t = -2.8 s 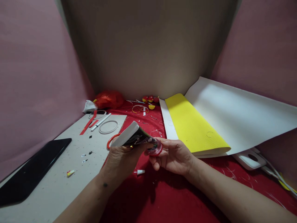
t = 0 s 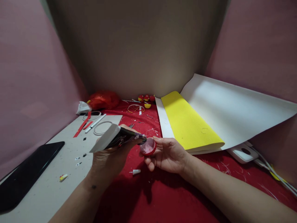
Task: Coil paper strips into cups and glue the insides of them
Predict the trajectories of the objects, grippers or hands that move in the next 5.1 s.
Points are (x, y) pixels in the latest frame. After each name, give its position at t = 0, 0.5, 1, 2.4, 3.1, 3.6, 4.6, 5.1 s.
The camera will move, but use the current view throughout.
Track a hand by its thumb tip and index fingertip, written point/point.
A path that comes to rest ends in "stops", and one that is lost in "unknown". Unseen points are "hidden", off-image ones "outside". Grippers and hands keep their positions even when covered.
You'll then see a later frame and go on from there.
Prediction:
black glue tube: (117, 138) (116, 136) (114, 134) (118, 131) (117, 128) (126, 132) (124, 138) (123, 140)
left hand: (140, 137)/(135, 139) (140, 135)/(133, 140) (137, 135)/(128, 136) (137, 135)/(134, 136) (139, 136)/(131, 143) (143, 140)/(140, 142) (141, 140)/(137, 144) (143, 139)/(141, 142)
right hand: (153, 139)/(148, 146) (153, 139)/(147, 146) (154, 139)/(144, 145) (153, 135)/(146, 141) stops

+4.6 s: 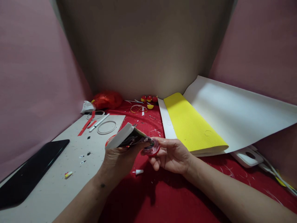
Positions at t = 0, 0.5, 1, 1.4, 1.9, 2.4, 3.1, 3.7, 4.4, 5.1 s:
black glue tube: (129, 138) (129, 139) (127, 140) (131, 141) (130, 143) (125, 141) (128, 143) (126, 142) (123, 139) (115, 134)
left hand: (145, 141)/(142, 144) (148, 139)/(145, 142) (146, 139)/(145, 141) (149, 142)/(149, 145) (148, 141)/(148, 145) (145, 140)/(145, 140) (146, 141)/(147, 143) (145, 141)/(146, 136) (144, 139)/(144, 141) (139, 135)/(134, 136)

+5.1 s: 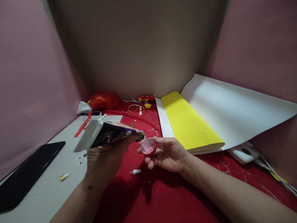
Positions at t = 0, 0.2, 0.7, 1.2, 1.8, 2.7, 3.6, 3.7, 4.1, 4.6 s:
black glue tube: (109, 134) (110, 131) (113, 124) (114, 125) (120, 128) (126, 138) (125, 137) (126, 137) (125, 140) (124, 141)
left hand: (135, 135)/(129, 136) (136, 136)/(130, 141) (138, 131)/(131, 134) (139, 133)/(134, 135) (142, 137)/(135, 143) (143, 139)/(139, 143) (144, 140)/(140, 143) (144, 141)/(138, 144) (144, 141)/(139, 144) (145, 139)/(141, 142)
right hand: (154, 140)/(144, 144) (154, 139)/(145, 141) (153, 135)/(145, 140) (153, 135)/(143, 138) (153, 140)/(144, 140) (152, 139)/(146, 141) (153, 140)/(147, 142) stops

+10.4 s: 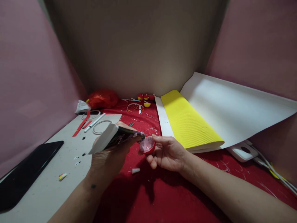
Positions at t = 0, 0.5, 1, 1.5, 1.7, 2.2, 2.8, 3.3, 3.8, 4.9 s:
red coiled paper cup: (148, 146) (146, 146) (147, 144) (147, 143) (147, 142) (147, 140) (147, 138) (147, 139) (147, 140) (149, 136)
left hand: (139, 134)/(136, 139) (138, 136)/(136, 138) (135, 136)/(132, 138) (136, 134)/(134, 136) (136, 134)/(134, 136) (136, 134)/(132, 137) (139, 132)/(130, 139) (136, 133)/(128, 140) (137, 134)/(128, 142) (139, 134)/(129, 145)
right hand: (151, 137)/(146, 144) (150, 137)/(144, 144) (151, 135)/(145, 142) (152, 137)/(146, 141) (152, 137)/(147, 141) (152, 136)/(147, 137) (152, 137)/(149, 131) (151, 139)/(148, 133) (151, 138)/(147, 136) (152, 138)/(150, 129)

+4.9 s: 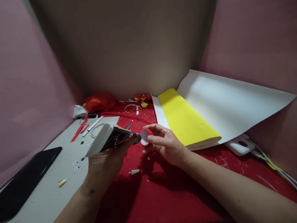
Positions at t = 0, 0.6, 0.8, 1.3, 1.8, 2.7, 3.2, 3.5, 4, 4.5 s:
black glue tube: (113, 138) (112, 137) (112, 137) (112, 139) (112, 139) (113, 139) (111, 137) (113, 138) (106, 134) (106, 138)
red coiled paper cup: (146, 137) (146, 137) (146, 137) (146, 136) (146, 136) (145, 136) (146, 136) (146, 136) (144, 138) (143, 148)
right hand: (149, 139)/(147, 129) (149, 143)/(147, 129) (149, 143)/(147, 129) (148, 144)/(147, 128) (147, 146)/(146, 128) (146, 146)/(145, 128) (147, 147)/(145, 128) (147, 146)/(145, 128) (149, 144)/(145, 128) (148, 139)/(138, 143)

